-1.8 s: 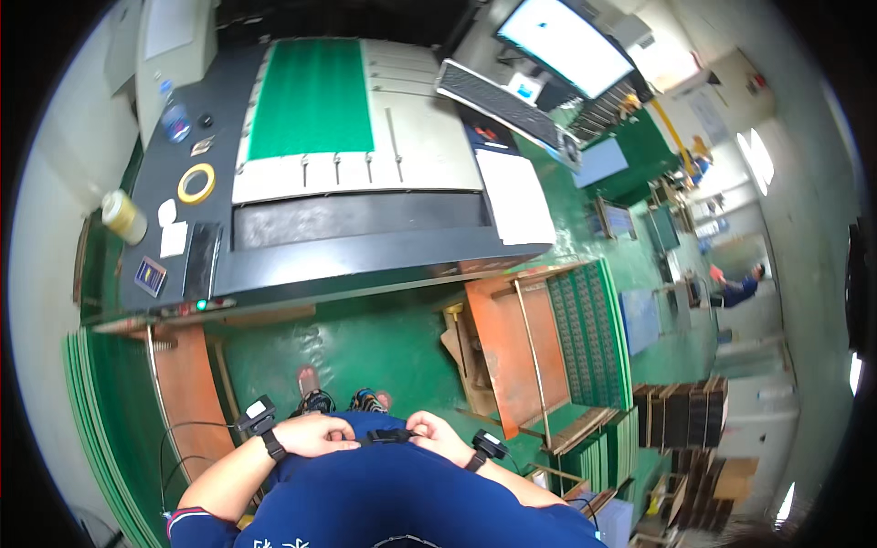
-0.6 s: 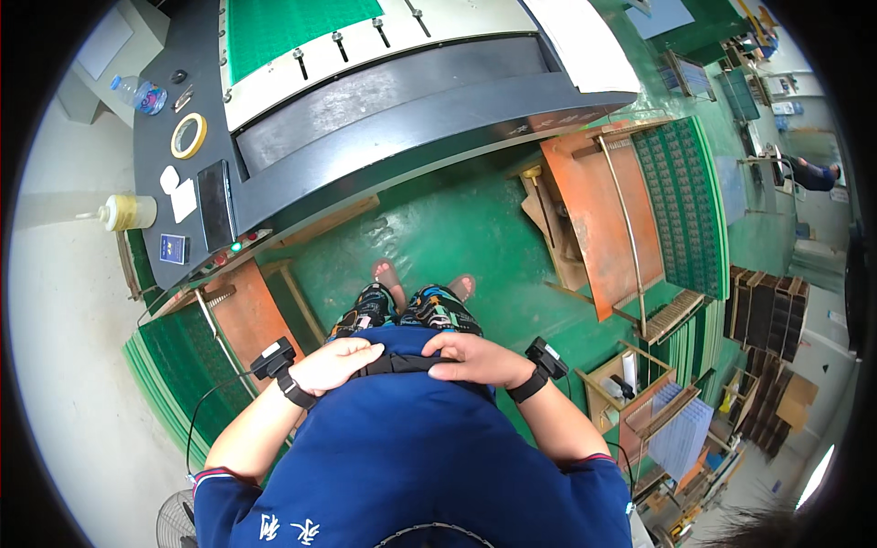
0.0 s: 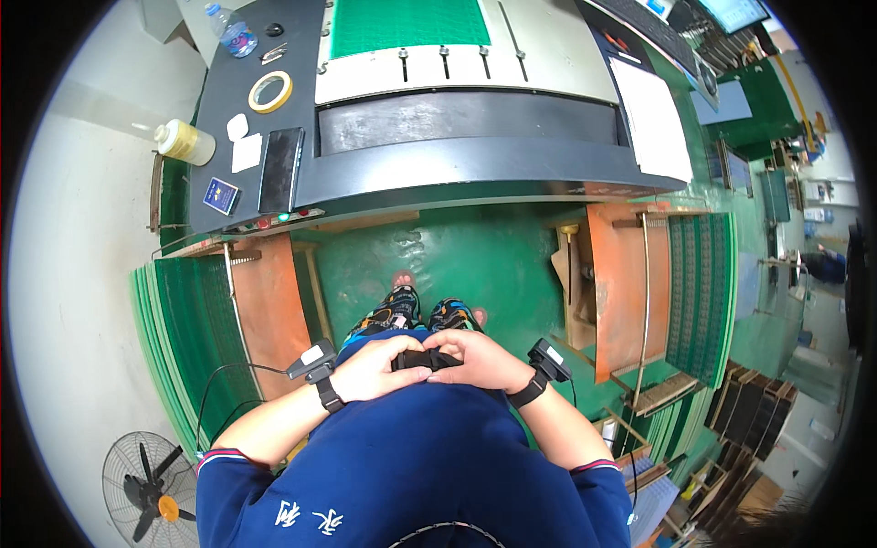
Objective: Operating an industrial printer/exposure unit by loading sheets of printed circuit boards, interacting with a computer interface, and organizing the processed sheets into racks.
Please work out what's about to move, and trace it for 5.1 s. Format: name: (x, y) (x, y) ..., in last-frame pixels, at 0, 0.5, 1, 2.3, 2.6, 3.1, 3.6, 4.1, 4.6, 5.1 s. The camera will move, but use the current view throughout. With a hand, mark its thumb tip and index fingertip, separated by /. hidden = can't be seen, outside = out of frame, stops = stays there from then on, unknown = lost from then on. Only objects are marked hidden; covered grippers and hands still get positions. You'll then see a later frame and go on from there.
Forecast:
green circuit board panel: (406, 16) (406, 16) (406, 16) (406, 16) (406, 16) (406, 16) (406, 16) (406, 16) (406, 16) outside
left hand: (424, 375)/(422, 359) (420, 384)/(420, 361) (414, 386)/(416, 363) (411, 332)/(420, 345) (413, 327)/(420, 335) (415, 352)/(411, 345) (394, 176)/(386, 161) (399, 161)/(382, 153) (415, 156)/(398, 150) (414, 164)/(398, 158)
right hand: (434, 381)/(422, 352) (439, 387)/(422, 357) (434, 391)/(418, 362) (431, 337)/(412, 329) (420, 331)/(405, 322) (427, 319)/(421, 326) (541, 254)/(545, 239) (564, 135)/(556, 131) (540, 55)/(534, 56) (504, 43)/(501, 48)

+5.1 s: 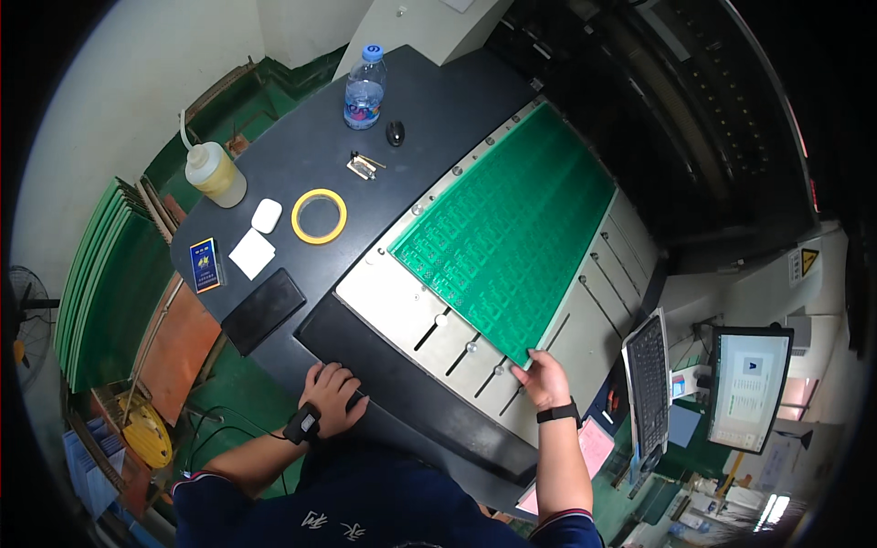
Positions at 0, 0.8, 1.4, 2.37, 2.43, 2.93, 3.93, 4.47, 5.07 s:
green circuit board panel: (514, 226) (529, 297) (535, 303) (523, 223) (517, 221) (519, 224) (528, 220) stops
left hand: (364, 402)/(358, 385) (351, 305)/(359, 315) (393, 324)/(420, 326) (372, 374)/(364, 375) stops
right hand: (531, 351)/(526, 349) (530, 435)/(532, 417) (558, 420)/(547, 409) (519, 331)/(524, 328) (513, 331)/(527, 325) (515, 330)/(532, 314) (632, 485)/(635, 480) (651, 469)/(657, 467) (638, 447)/(651, 444)

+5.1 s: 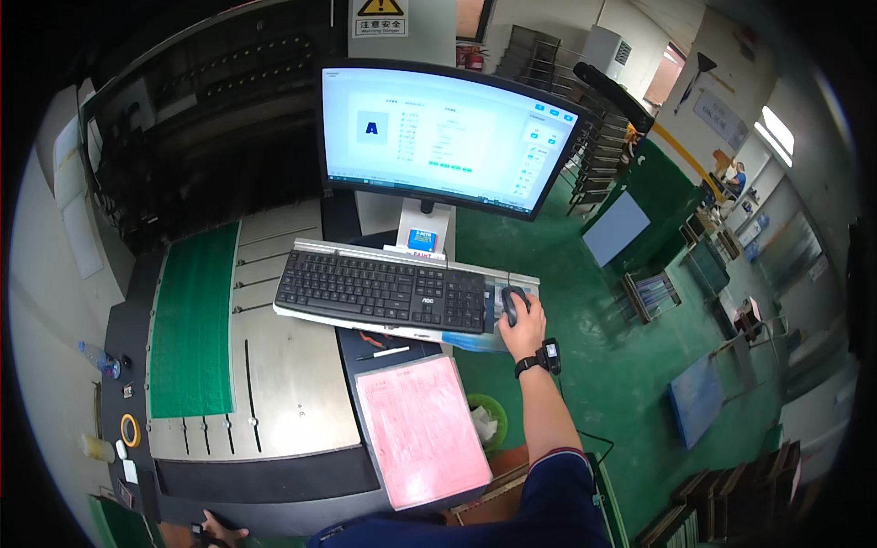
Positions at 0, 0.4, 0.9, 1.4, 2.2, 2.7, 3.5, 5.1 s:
black computer mouse: (514, 304) (518, 304) (519, 304) (520, 302) (500, 327) (500, 327) (500, 327) hidden
left hand: (245, 534)/(204, 512) (242, 539)/(197, 511) (245, 538)/(198, 511) (250, 536)/(201, 510) (267, 528)/(219, 509) outside outside outside
right hand: (508, 317)/(518, 297) (511, 316)/(521, 297) (512, 315)/(521, 295) (512, 314)/(521, 294) (388, 470)/(380, 454) (318, 543)/(314, 533) outside (306, 537)/(303, 532)

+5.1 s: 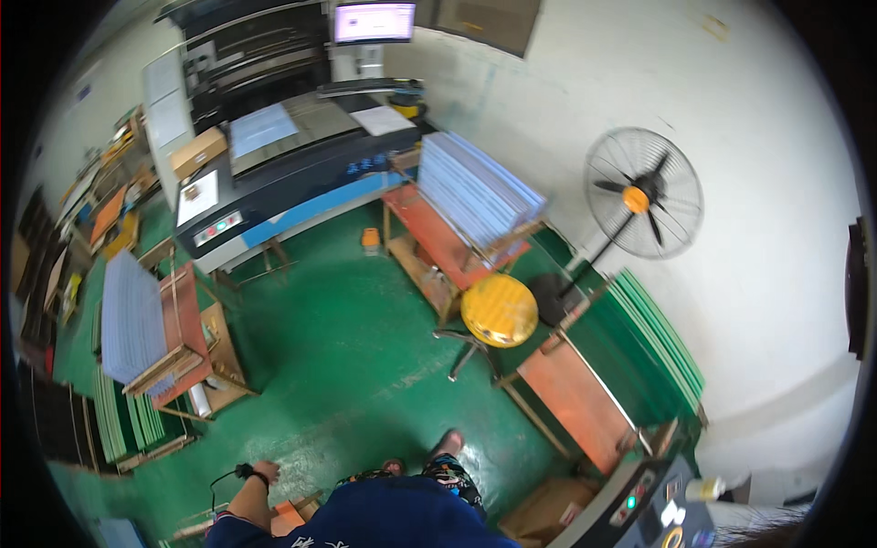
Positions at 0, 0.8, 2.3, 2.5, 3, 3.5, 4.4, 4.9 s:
light blue circuit board panel: (262, 129) (262, 129) (252, 107) (250, 98) (255, 66) (255, 97) (243, 120) (245, 115)
left hand: (276, 472)/(277, 474) (334, 356)/(334, 360) (259, 199)/(248, 203) (256, 182)/(251, 186) (248, 136)/(243, 134) (237, 159)/(238, 162) (253, 184)/(252, 190) (253, 183)/(252, 190)
right hand: (488, 535)/(492, 535) (417, 267)/(413, 269) (297, 129)/(296, 132) (292, 125)/(290, 127) (321, 58)/(317, 66) (323, 119)/(320, 125) (304, 142)/(302, 143) (298, 130)/(297, 132)

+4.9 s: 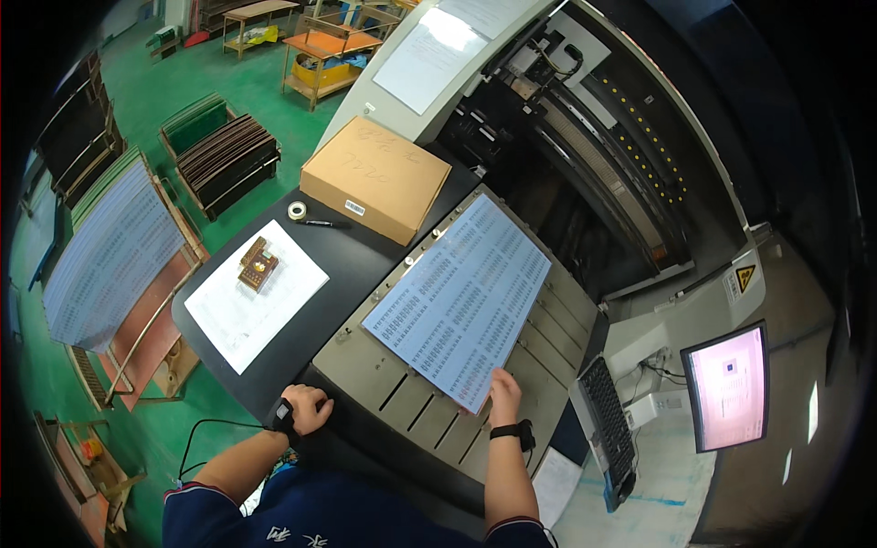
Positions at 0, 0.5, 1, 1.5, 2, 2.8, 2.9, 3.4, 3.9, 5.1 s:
light blue circuit board panel: (466, 299) (468, 290) (485, 310) (485, 310) (485, 310) (485, 310) (485, 310) (485, 310) hidden hidden
left hand: (331, 404)/(322, 405) (331, 403)/(323, 404) (330, 402)/(323, 402) (326, 408)/(319, 406) (315, 413)/(313, 409) (239, 526)/(238, 524) outside outside outside outside
right hand: (495, 379)/(495, 369) (456, 398)/(465, 388) (452, 411)/(464, 396) (433, 431)/(451, 416) (442, 432)/(445, 422) (469, 437)/(470, 422) (481, 500)/(478, 474) unknown

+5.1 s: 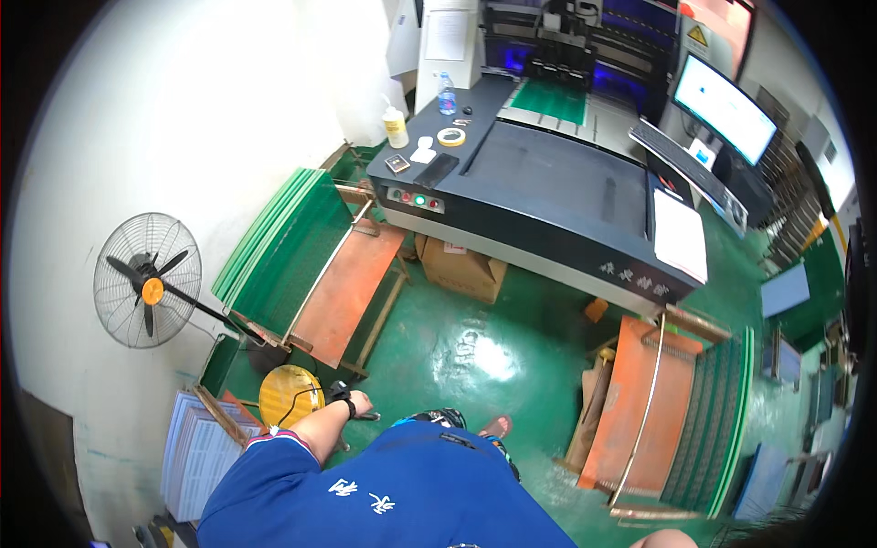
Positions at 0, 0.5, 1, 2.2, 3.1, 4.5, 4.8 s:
left hand: (373, 410)/(368, 410) (429, 403)/(425, 404) (451, 347)/(451, 347) (459, 193)/(458, 192) (480, 196)/(474, 199) (488, 193)/(483, 193) (492, 200)/(487, 204)
right hand: (615, 467)/(615, 436) (679, 389)/(676, 367) (719, 334)/(720, 342) (626, 250)/(628, 251) (632, 256)/(632, 262) (634, 266)/(634, 267) (647, 263)/(647, 266)

